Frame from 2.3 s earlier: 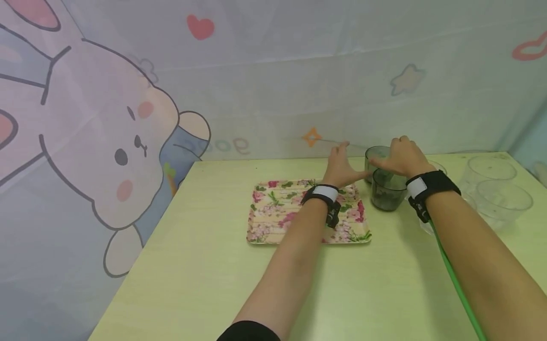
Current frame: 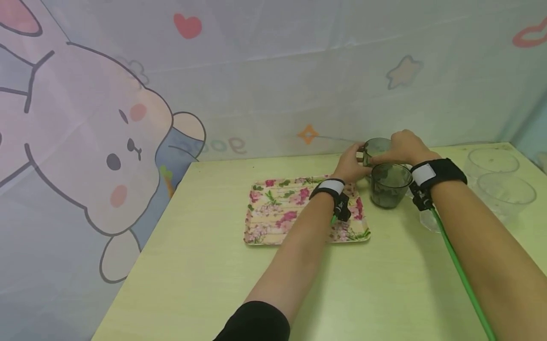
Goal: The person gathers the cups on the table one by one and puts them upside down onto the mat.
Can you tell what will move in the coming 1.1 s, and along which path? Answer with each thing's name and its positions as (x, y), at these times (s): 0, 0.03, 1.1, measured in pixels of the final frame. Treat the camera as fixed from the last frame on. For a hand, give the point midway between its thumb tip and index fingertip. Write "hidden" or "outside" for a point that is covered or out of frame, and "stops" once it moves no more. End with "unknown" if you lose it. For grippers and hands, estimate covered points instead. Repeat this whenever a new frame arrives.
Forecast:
right hand: (381, 161) (381, 160) (374, 152)

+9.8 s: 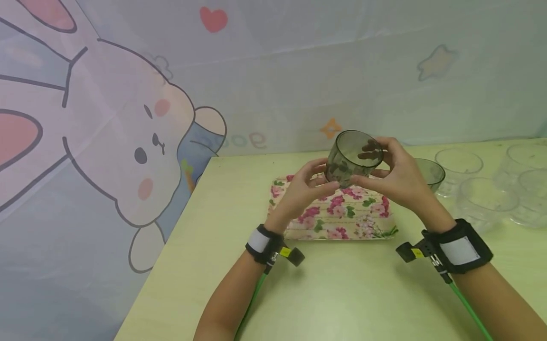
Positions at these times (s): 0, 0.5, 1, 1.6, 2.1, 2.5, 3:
smoky gray glass cup: (352, 158) (346, 161) (344, 162) (338, 160) (336, 166) (334, 169) (332, 171)

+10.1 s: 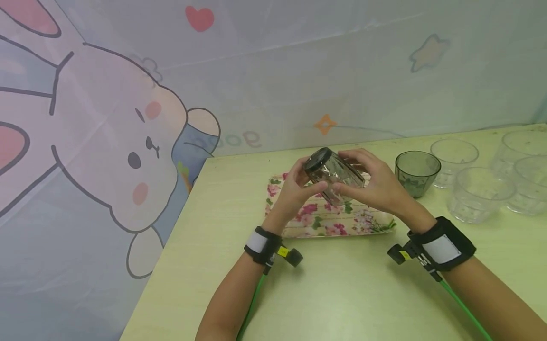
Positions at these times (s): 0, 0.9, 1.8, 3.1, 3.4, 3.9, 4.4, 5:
smoky gray glass cup: (332, 175) (335, 183) (332, 183) (332, 183) (333, 181) (325, 180) (303, 177) (288, 174)
left hand: (326, 170) (333, 176) (332, 176) (332, 177) (330, 174) (314, 169) (298, 169) (287, 166)
right hand: (339, 170) (339, 171) (337, 171) (337, 174) (339, 172) (330, 170) (307, 170) (293, 166)

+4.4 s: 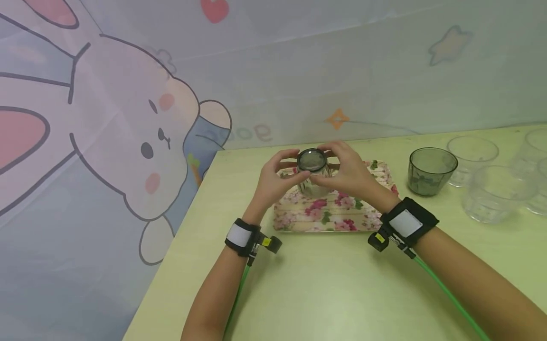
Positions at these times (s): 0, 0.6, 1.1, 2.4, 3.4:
smoky gray glass cup: (314, 171) (299, 169) (294, 171) stops
left hand: (309, 163) (298, 160) (294, 162) (292, 163) (289, 164)
right hand: (318, 164) (304, 160) (300, 161) (298, 163) (306, 161)

